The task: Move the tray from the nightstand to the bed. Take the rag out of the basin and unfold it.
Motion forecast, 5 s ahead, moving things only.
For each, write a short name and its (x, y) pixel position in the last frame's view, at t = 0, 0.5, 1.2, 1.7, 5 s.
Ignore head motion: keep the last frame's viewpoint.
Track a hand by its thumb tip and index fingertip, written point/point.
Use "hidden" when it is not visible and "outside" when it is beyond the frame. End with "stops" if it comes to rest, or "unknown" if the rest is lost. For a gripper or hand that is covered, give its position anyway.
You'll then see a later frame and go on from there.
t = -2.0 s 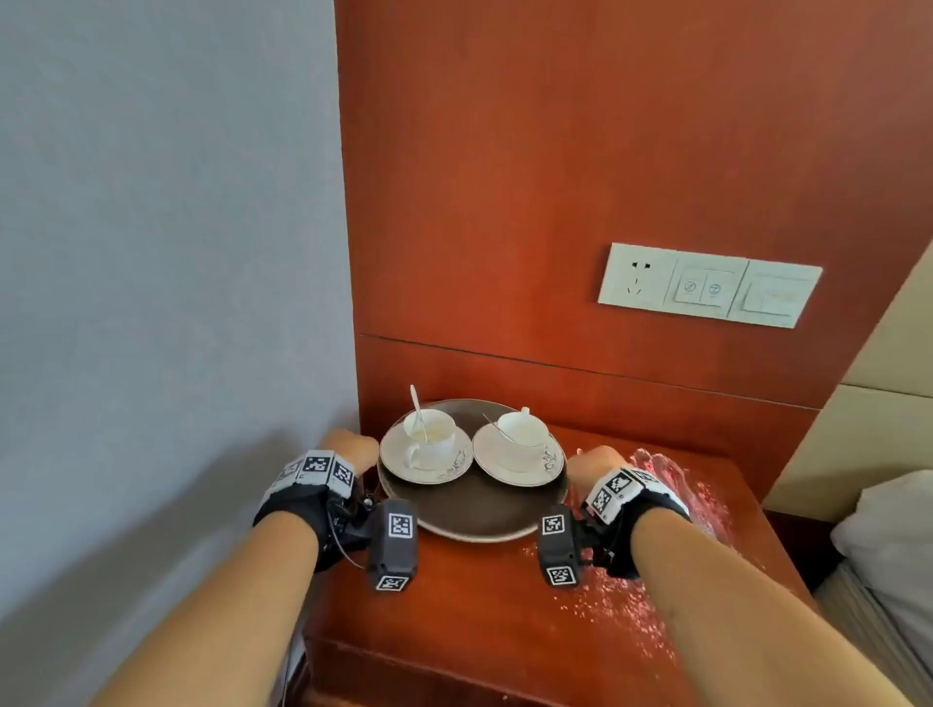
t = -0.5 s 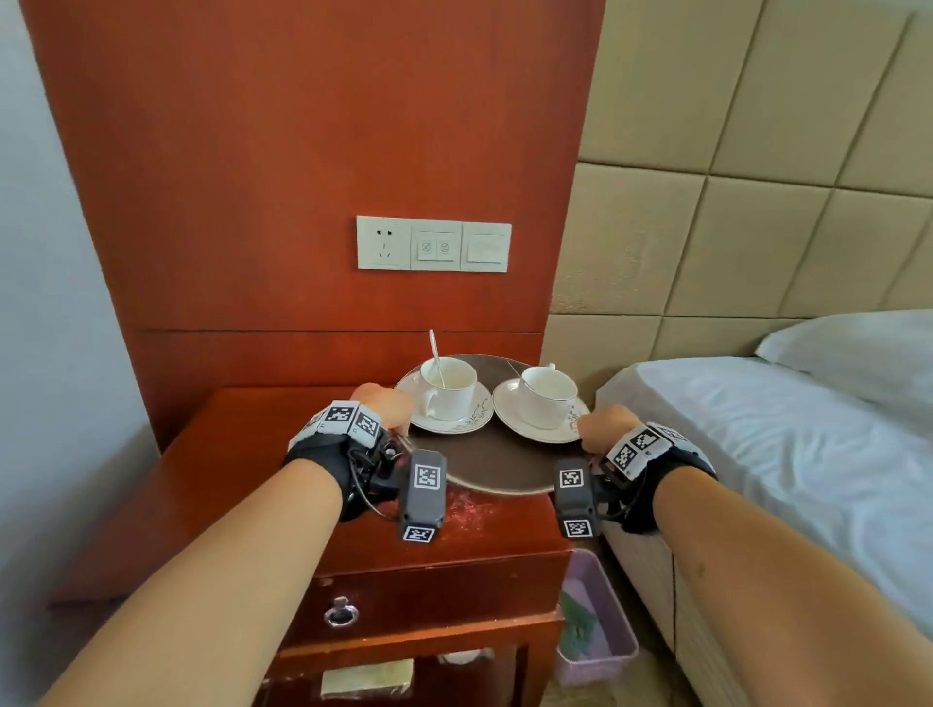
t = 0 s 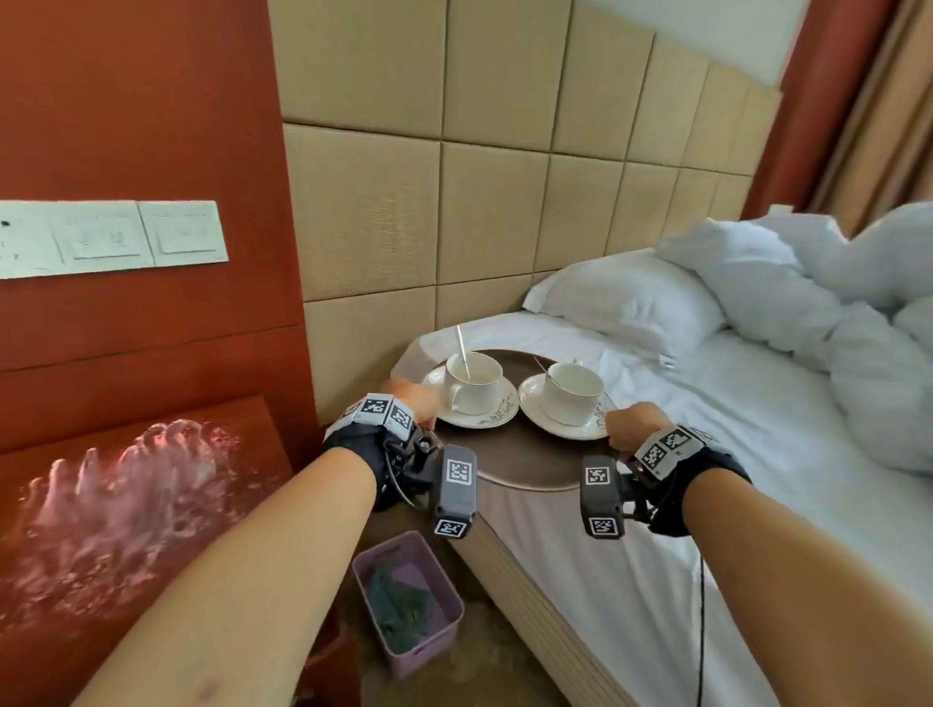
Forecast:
round brown tray with cups and saucers: (516, 420) (599, 404) (601, 380) (592, 383) (592, 383)
left hand: (433, 404)/(431, 404) (532, 388)/(529, 390) (536, 362)/(525, 367) (470, 388)/(477, 390) unknown
right hand: (609, 423)/(603, 433) (675, 424)/(673, 436) (675, 409)/(675, 414) (623, 402)/(628, 418) unknown

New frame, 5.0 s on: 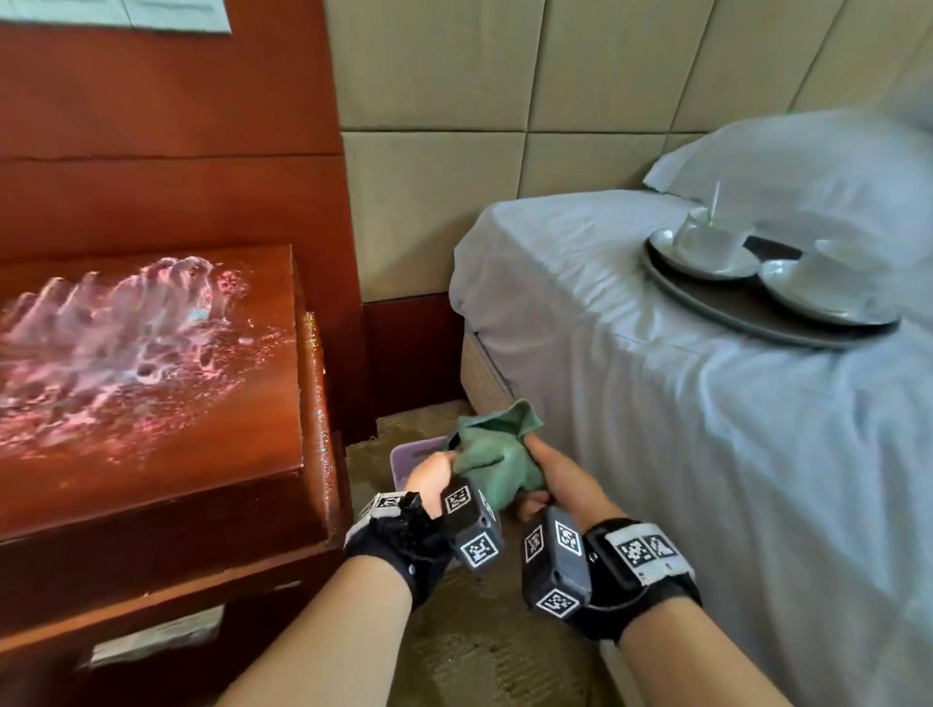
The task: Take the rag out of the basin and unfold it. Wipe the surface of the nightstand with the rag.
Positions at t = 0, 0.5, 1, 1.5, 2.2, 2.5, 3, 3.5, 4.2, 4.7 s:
green rag: hidden (471, 329) (68, 321) outside outside outside outside (21, 401) outside (87, 485)

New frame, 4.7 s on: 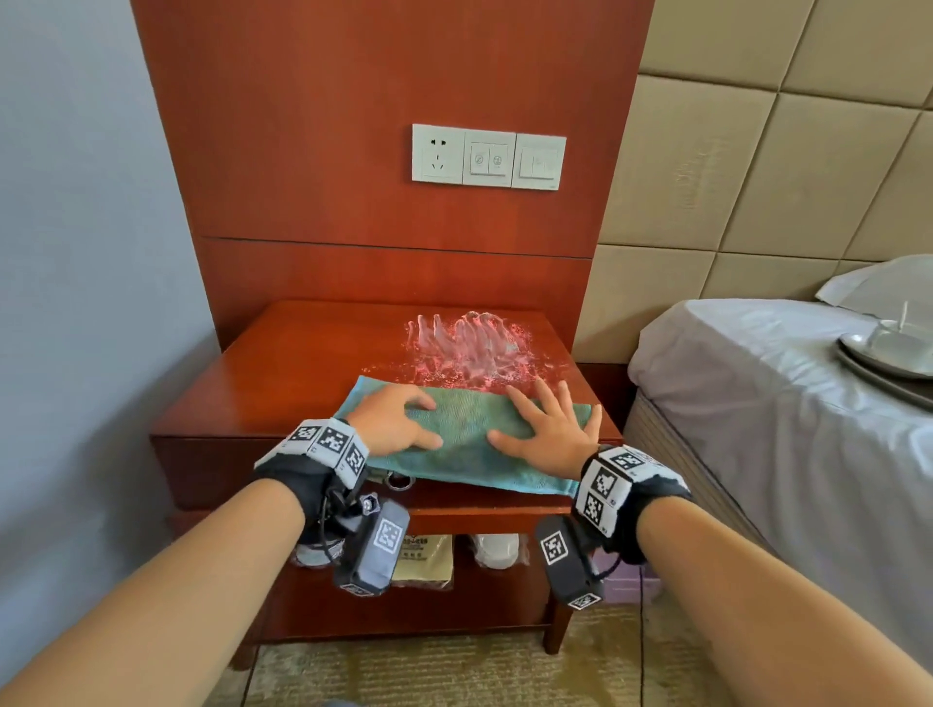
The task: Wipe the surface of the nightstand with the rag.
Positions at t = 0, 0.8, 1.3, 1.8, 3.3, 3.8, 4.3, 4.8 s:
green rag: (466, 433) (449, 412) (454, 367) (455, 329) (435, 330) (360, 330) (386, 330) (491, 328)
left hand: (442, 442)/(436, 401) (434, 414)/(426, 376) (443, 372)/(431, 343) (448, 330)/(437, 308) (437, 330)/(420, 308) (369, 331)/(351, 306) (384, 336)/(367, 311) (497, 338)/(475, 310)
right hand: (486, 433)/(508, 386) (458, 405)/(481, 378) (455, 366)/(479, 347) (457, 327)/(475, 316) (448, 313)/(481, 307) (364, 318)/(368, 304) (391, 321)/(424, 311) (503, 324)/(534, 313)

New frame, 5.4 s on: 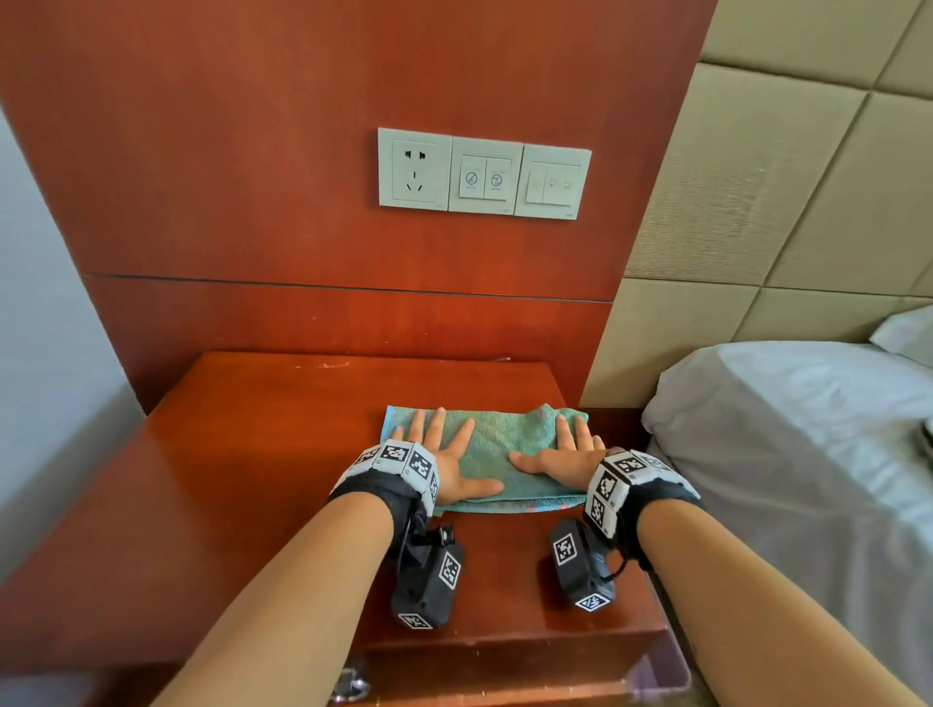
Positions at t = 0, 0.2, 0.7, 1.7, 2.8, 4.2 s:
green rag: (491, 456) (497, 489) (495, 558) (294, 451) (357, 381) (401, 383)
left hand: (499, 489)/(469, 420) (507, 529)/(473, 449) (508, 621)/(469, 511) (266, 483)/(268, 417) (350, 391)/(327, 353) (395, 382)/(375, 353)
right hand: (507, 453)/(560, 422) (514, 490)/(572, 448) (512, 559)/(579, 497) (303, 452)/(378, 400) (362, 382)/(414, 355) (429, 366)/(462, 361)

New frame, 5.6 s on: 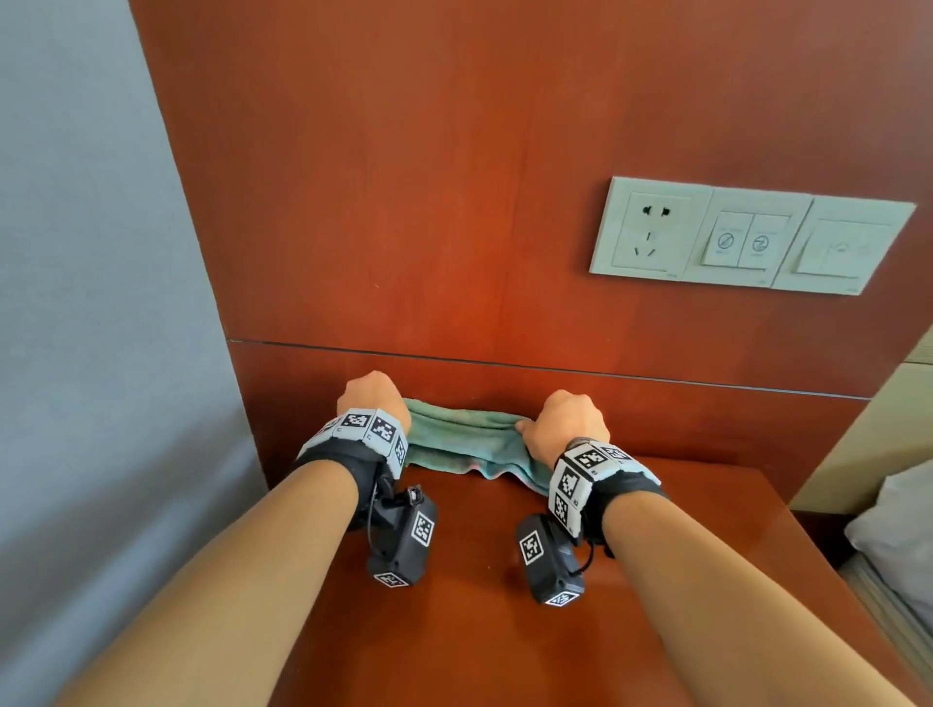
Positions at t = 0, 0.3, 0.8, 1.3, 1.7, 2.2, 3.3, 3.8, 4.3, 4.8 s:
green rag: (466, 440) (590, 430) (661, 434) (669, 563) outside outside outside outside outside outside
left hand: (375, 413)/(369, 414) (507, 403)/(497, 410) (545, 379)/(555, 393) (526, 457)/(536, 483) (506, 511)/(534, 578) (486, 611)/outside (494, 631)/(464, 681) outside/(567, 693) outside outside
right hand: (525, 417)/(548, 419) (664, 408)/(689, 418) (784, 402)/(780, 419) (817, 526)/(800, 523) (870, 639)/(869, 638) outside (859, 680)/(830, 647) outside/(650, 705) outside outside

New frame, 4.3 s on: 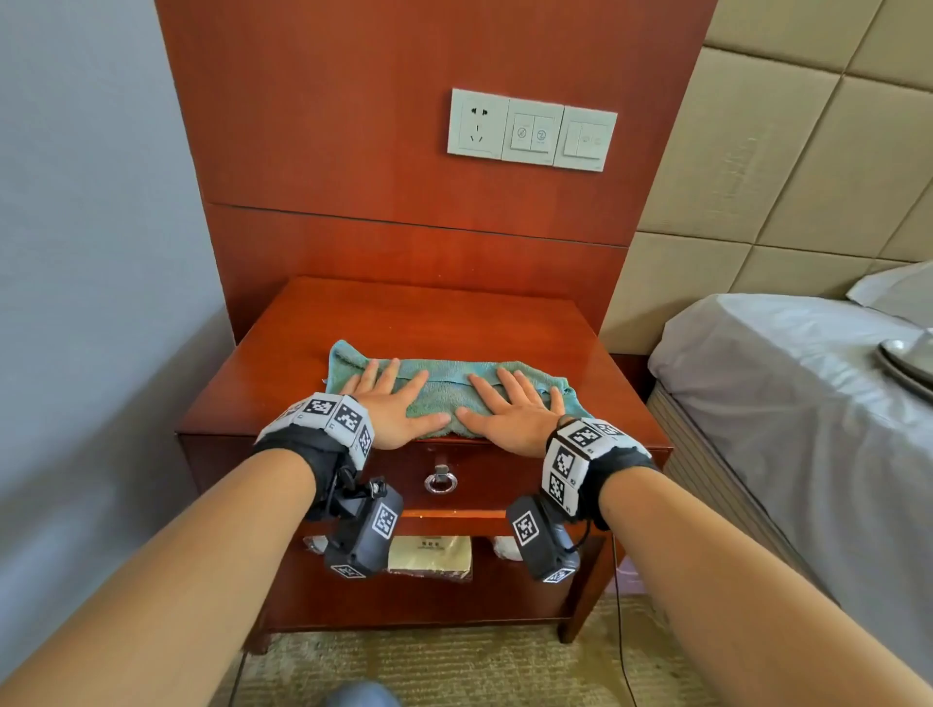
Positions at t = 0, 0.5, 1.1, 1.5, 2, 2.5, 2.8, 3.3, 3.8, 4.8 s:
green rag: (449, 394) (392, 400) (487, 413) (558, 415) (555, 417) (544, 380) (536, 349) (516, 307) (509, 307) (486, 390)
left hand: (447, 418)/(425, 371) (384, 447)/(373, 375) (486, 458)/(473, 386) (551, 465)/(544, 389) (562, 467)/(542, 390) (554, 419)/(528, 361) (545, 381)/(520, 334) (526, 329)/(504, 296) (521, 330)/(495, 298) (489, 421)/(466, 369)
right hand: (456, 410)/(470, 376) (391, 430)/(414, 383) (488, 452)/(492, 387) (555, 456)/(563, 393) (559, 432)/(564, 396) (540, 392)/(555, 379) (534, 363)/(554, 351) (516, 312)/(532, 312) (511, 315)/(527, 310) (483, 408)/(511, 387)

